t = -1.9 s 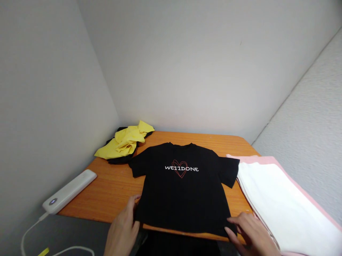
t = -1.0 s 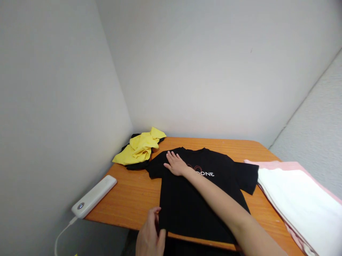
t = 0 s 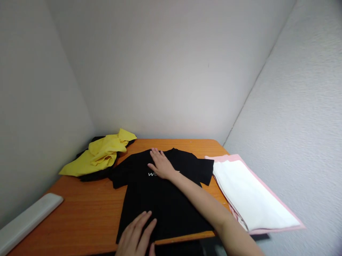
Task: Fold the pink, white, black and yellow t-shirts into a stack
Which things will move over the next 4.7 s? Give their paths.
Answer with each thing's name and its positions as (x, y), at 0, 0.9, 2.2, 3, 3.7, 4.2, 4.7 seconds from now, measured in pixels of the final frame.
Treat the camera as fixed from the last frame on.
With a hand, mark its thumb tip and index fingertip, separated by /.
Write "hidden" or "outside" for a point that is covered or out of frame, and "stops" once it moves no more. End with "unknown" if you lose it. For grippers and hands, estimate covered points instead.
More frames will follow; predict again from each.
black t-shirt with heart print: (163, 193) (168, 194) (171, 195) (171, 197) (172, 194) (172, 190) (172, 190)
left hand: (152, 239)/(162, 222) (212, 226)/(211, 224) (150, 222)/(150, 220) (153, 230)/(155, 226) (162, 167)/(165, 167) unknown
right hand: (149, 164)/(151, 151) (192, 147)/(196, 149) (159, 149)/(164, 150) (137, 158)/(138, 160) (176, 152)/(174, 153) (169, 169)/(172, 157) (169, 169)/(173, 156)

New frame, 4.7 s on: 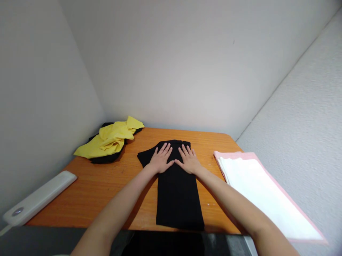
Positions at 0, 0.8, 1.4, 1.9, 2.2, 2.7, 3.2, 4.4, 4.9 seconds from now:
black t-shirt with heart print: (177, 183) (177, 183) (177, 184) (174, 176) (173, 176) (174, 176) (174, 182) (177, 185) (177, 184)
left hand: (174, 161)/(173, 148) (174, 177)/(176, 166) (146, 153)/(142, 150) (146, 156)/(143, 154) (147, 155)/(143, 155) (166, 142)/(163, 149) unknown
right hand: (175, 160)/(179, 148) (172, 199)/(174, 175) (158, 168)/(163, 145) (158, 172)/(162, 147) (157, 172)/(162, 147) (160, 172)/(162, 148) (156, 172)/(161, 161) (163, 146)/(168, 145) (159, 140)/(164, 144)

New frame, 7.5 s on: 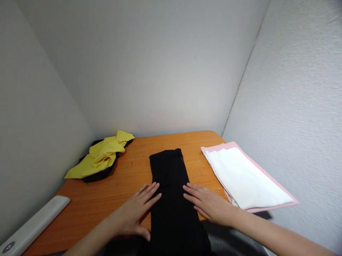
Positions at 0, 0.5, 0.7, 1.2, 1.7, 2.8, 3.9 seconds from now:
black t-shirt with heart print: (172, 196) (172, 199) (172, 199) (171, 179) (170, 178) (167, 177) (171, 197)
left hand: (151, 235)/(163, 196) (148, 234)/(168, 213) (154, 235)/(164, 219) (156, 176)/(154, 181) (157, 173)/(153, 178) (158, 189)/(156, 176) (157, 187)/(148, 185)
right hand: (197, 209)/(184, 195) (204, 223)/(188, 217) (200, 217)/(190, 216) (185, 176)/(188, 185) (187, 178)/(190, 185) (173, 185)/(176, 171) (190, 196)/(200, 199)

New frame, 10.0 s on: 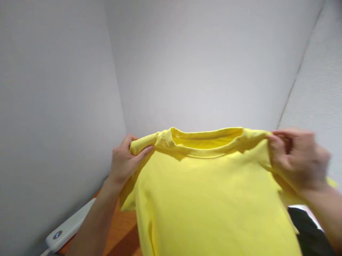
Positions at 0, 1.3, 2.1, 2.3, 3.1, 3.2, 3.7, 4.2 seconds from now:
yellow t-shirt: (211, 203) (178, 198) (175, 200) (168, 201) (164, 204) (161, 205) (161, 203) (161, 201)
left hand: (153, 148)/(143, 145) (162, 162)/(162, 157) (164, 162)/(166, 156) (155, 174)/(160, 169) (125, 220)/(126, 228) (112, 219)/(112, 227) (123, 190)/(128, 192) (152, 170)/(155, 165)

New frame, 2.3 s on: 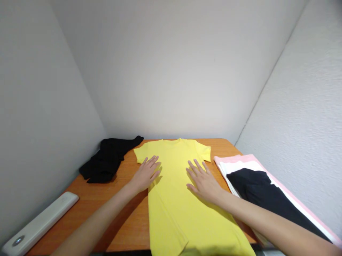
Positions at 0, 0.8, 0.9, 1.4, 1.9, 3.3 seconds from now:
yellow t-shirt: (179, 192) (184, 199) (182, 201) (175, 197) (179, 197) (174, 192)
left hand: (159, 171)/(161, 164) (154, 233)/(157, 240) (137, 240)/(140, 248) (132, 202)/(137, 201) (150, 166)/(151, 160) outside/(117, 244)
right hand: (188, 183)/(187, 169) (240, 239)/(246, 246) (242, 239)/(246, 247) (217, 223)/(221, 222) (164, 229)/(162, 201) outside/(247, 254)

